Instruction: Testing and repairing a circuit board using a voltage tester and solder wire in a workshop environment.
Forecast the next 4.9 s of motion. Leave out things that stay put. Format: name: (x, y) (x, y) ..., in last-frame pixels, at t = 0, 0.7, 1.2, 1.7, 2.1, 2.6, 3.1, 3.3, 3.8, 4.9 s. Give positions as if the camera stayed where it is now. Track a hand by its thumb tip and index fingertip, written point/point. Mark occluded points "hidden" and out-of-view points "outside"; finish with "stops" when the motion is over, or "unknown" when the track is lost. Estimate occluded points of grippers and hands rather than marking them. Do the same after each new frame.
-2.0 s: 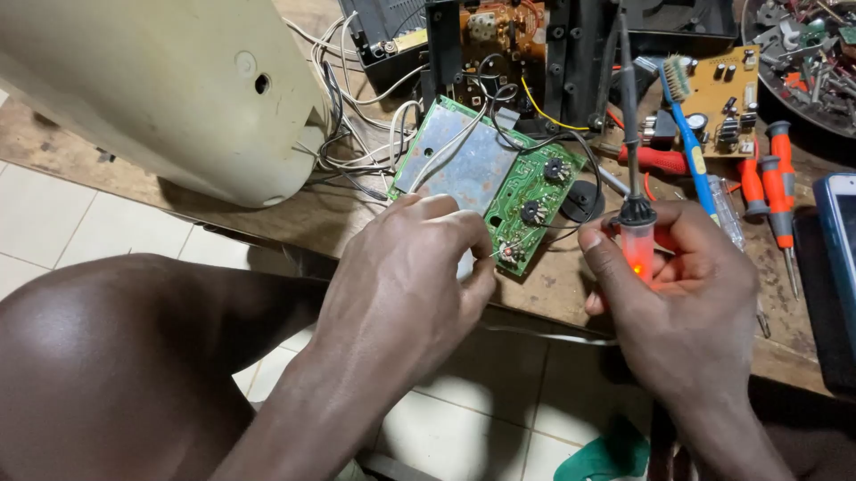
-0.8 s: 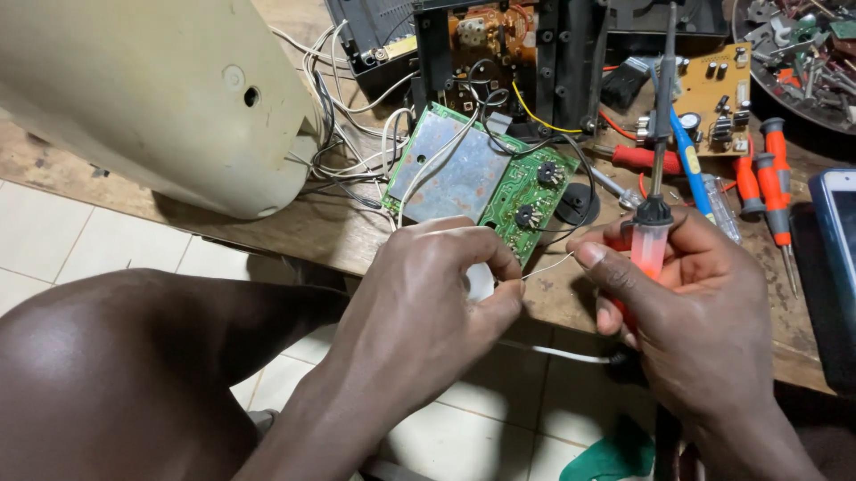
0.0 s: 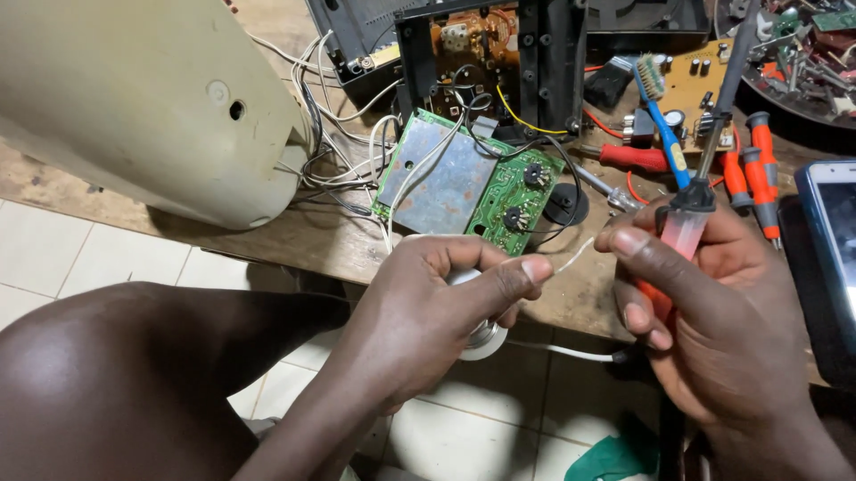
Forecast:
soldering iron with glowing red handle: (693, 200) (654, 228) (747, 232) (720, 225) (712, 222) (706, 211) (653, 225) (651, 240) (651, 251) (646, 273)
white spool of solder wire: (476, 318) (486, 321) (479, 321) (470, 320) (455, 299) (430, 284) (430, 272) hidden hidden hidden
left hand: (546, 260)/(527, 307) (529, 250)/(525, 289) (500, 271)/(531, 264) (557, 316)/(543, 333) (539, 311)/(535, 295) (505, 288)/(504, 279) (473, 263)/(478, 248) (480, 258)/(485, 260) (487, 258)/(486, 254) (480, 257)/(488, 252)
right hand: (623, 233)/(627, 225) (575, 277)/(608, 261) (607, 295)/(671, 280) (592, 277)/(647, 264) (585, 263)/(635, 291) (599, 250)/(644, 262) (583, 255)/(591, 270) (616, 268)/(586, 265) (615, 269)/(595, 277) (610, 302)/(614, 340)

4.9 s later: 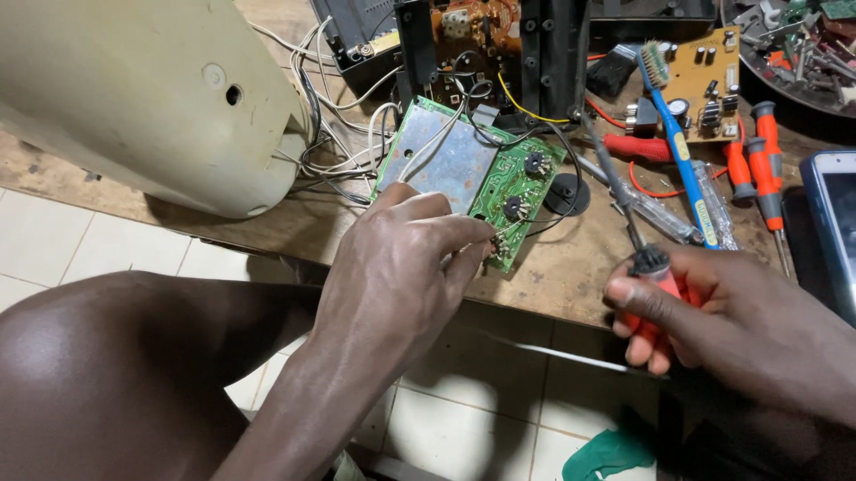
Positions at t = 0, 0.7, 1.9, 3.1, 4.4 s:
soldering iron with glowing red handle: (650, 261) (730, 193) (677, 211) (670, 223) (666, 217)
white spool of solder wire: hidden hidden (506, 307) (485, 282) (507, 314)
small black sleeve piece: hidden (634, 236) (577, 256) (575, 254) (582, 246)
left hand: (482, 242)/(491, 237) (489, 238)/(496, 245) (574, 262)/(572, 252) (561, 257)/(565, 263) (567, 258)/(567, 261)
right hand: (613, 289)/(617, 328) (656, 225)/(665, 216) (587, 266)/(605, 245) (594, 271)/(597, 257) (591, 250)/(591, 262)

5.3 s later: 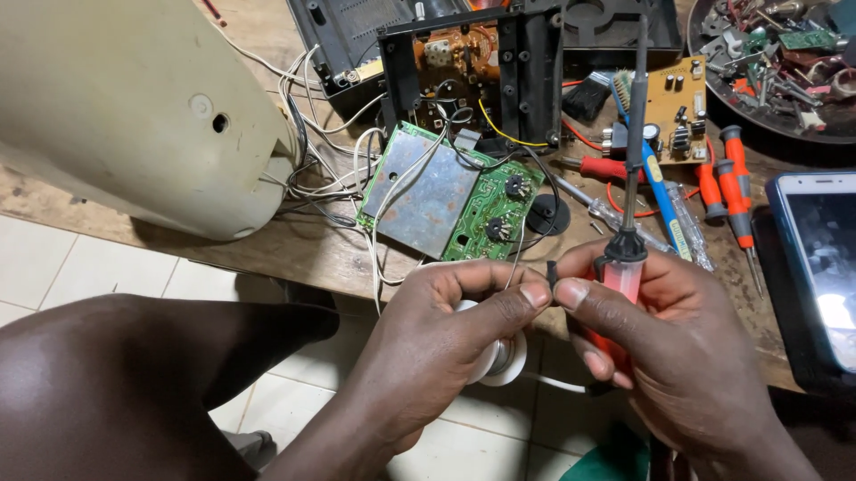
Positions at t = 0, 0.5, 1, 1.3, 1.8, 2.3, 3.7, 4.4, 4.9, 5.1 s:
soldering iron with glowing red handle: (625, 247) (621, 252) (628, 257) (631, 255) (628, 252) (617, 268) (622, 264) (666, 222) (697, 206) (692, 206)
white spool of solder wire: (491, 350) (486, 339) (485, 335) (485, 339) (485, 340) (473, 322) (488, 336) (481, 331) (474, 325) (480, 332)
small black sleeve piece: (552, 274) (551, 276) (545, 272) (555, 284) (547, 277) (552, 288) (564, 304) (589, 267) (607, 241) (607, 241)
left hand: (545, 284)/(549, 312) (544, 274)/(537, 290) (526, 263)/(528, 277) (536, 266)/(537, 280) (538, 284)/(539, 297) (530, 298)/(537, 298) (553, 314)/(554, 316) (539, 276)/(530, 296) (509, 238)/(496, 309) (501, 242)/(493, 312)
right hand: (561, 289)/(559, 284) (561, 291)/(563, 291) (561, 290)/(559, 289) (573, 293)/(569, 296) (562, 290)/(561, 283) (560, 302)/(560, 296) (582, 309)/(574, 312) (611, 257)/(611, 268) (640, 240)/(635, 239) (626, 243)/(618, 247)

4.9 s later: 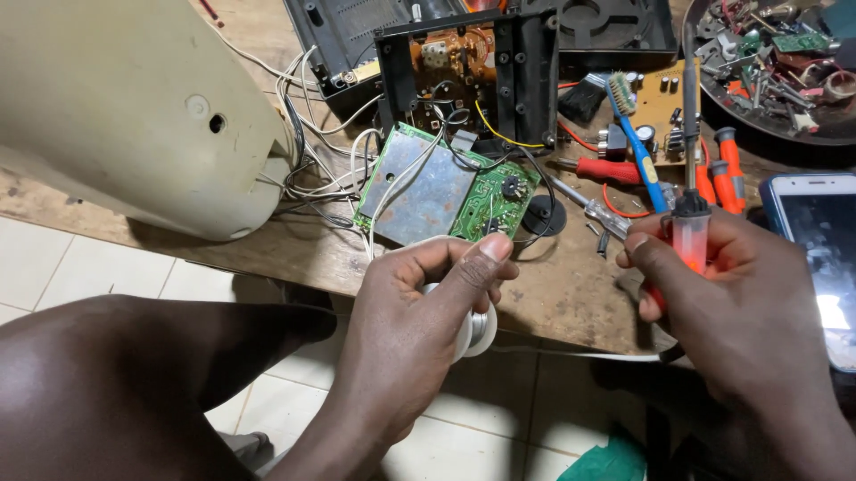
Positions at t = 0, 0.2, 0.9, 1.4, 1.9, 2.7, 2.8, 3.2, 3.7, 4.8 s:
soldering iron with glowing red handle: (690, 206) (686, 206) (630, 234) (637, 229) (674, 217) (739, 195) (749, 193) (744, 193) (746, 194) (725, 203)
white spool of solder wire: (469, 325) (475, 332) (502, 376) (503, 374) (505, 370) (509, 319) (512, 313) (503, 281) (503, 290) (509, 345)
left hand: (503, 237)/(491, 308) (496, 242)/(488, 311) (551, 301)/(542, 362) (551, 300)/(564, 339) (557, 298)/(568, 317) (549, 311)/(526, 263) (540, 312)/(523, 261) (511, 262)/(538, 209) (523, 304)/(534, 224) (568, 319)/(571, 325)
right hand: (634, 240)/(629, 239) (620, 243)/(613, 247) (567, 276)/(566, 263) (569, 273)/(571, 255) (579, 263)/(602, 248) (645, 232)/(647, 223) (657, 231)/(666, 218) (652, 233)/(664, 218) (656, 237)/(670, 222) (643, 245)/(646, 240)

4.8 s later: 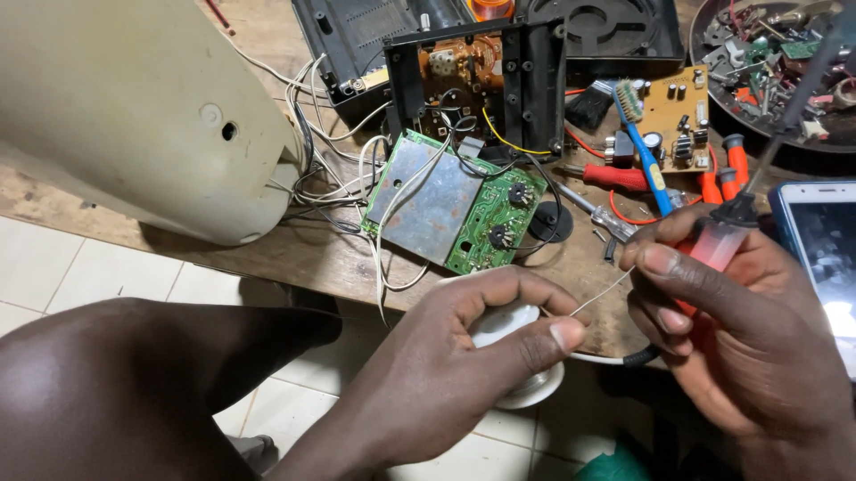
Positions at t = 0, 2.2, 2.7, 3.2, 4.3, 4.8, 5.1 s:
soldering iron with glowing red handle: (734, 214) hidden hidden (654, 381) (605, 271) (610, 267) (631, 265)
white spool of solder wire: (518, 354) (397, 291) (393, 286) (414, 291) (424, 308) (426, 308) (407, 289)
left hand: (576, 329)/(580, 334) (416, 226)/(426, 232) (419, 214)/(421, 228) (457, 251)/(471, 256) (488, 313)/(493, 319) (485, 308)/(490, 320) (458, 280)/(464, 278)

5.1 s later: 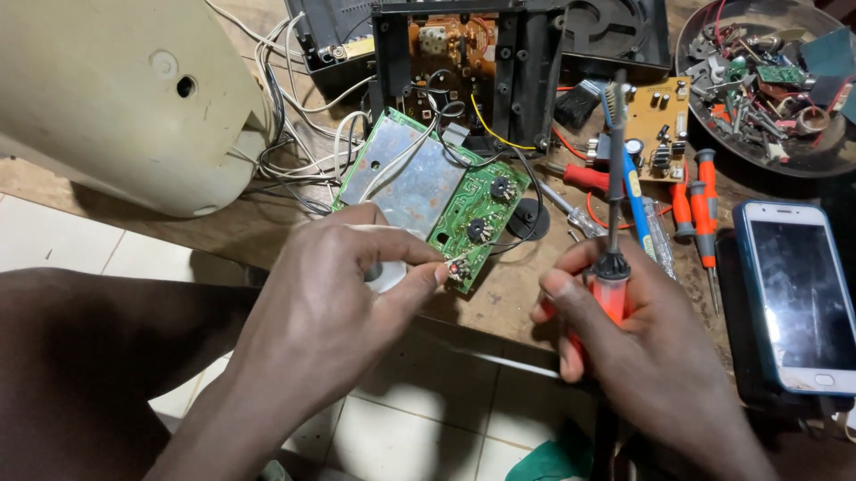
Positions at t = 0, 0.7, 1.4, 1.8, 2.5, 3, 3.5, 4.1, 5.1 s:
soldering iron with glowing red handle: (611, 266) (608, 323) (623, 360) (596, 386) (536, 427) (524, 470) (552, 422) (533, 445) (577, 270)
white spool of solder wire: (384, 275) (386, 273) (419, 310) (414, 308) (415, 309) (408, 307) (401, 305) (396, 304) (390, 282)
left hand: (438, 269)/(444, 267) (432, 267)/(432, 254) (457, 307)/(457, 301) (456, 308)/(458, 299) (464, 317)/(460, 298) (455, 308)/(452, 294) (448, 309)/(444, 292) (441, 306)/(438, 292) (441, 271)/(439, 270)
right hand: (550, 281)/(557, 274) (593, 339)/(595, 363) (613, 377)/(649, 428) (573, 402)/(605, 447) (506, 430)/(503, 453) (522, 452)/(522, 451) (544, 431)/(507, 418) (541, 459)/(489, 434) (567, 293)/(539, 296)

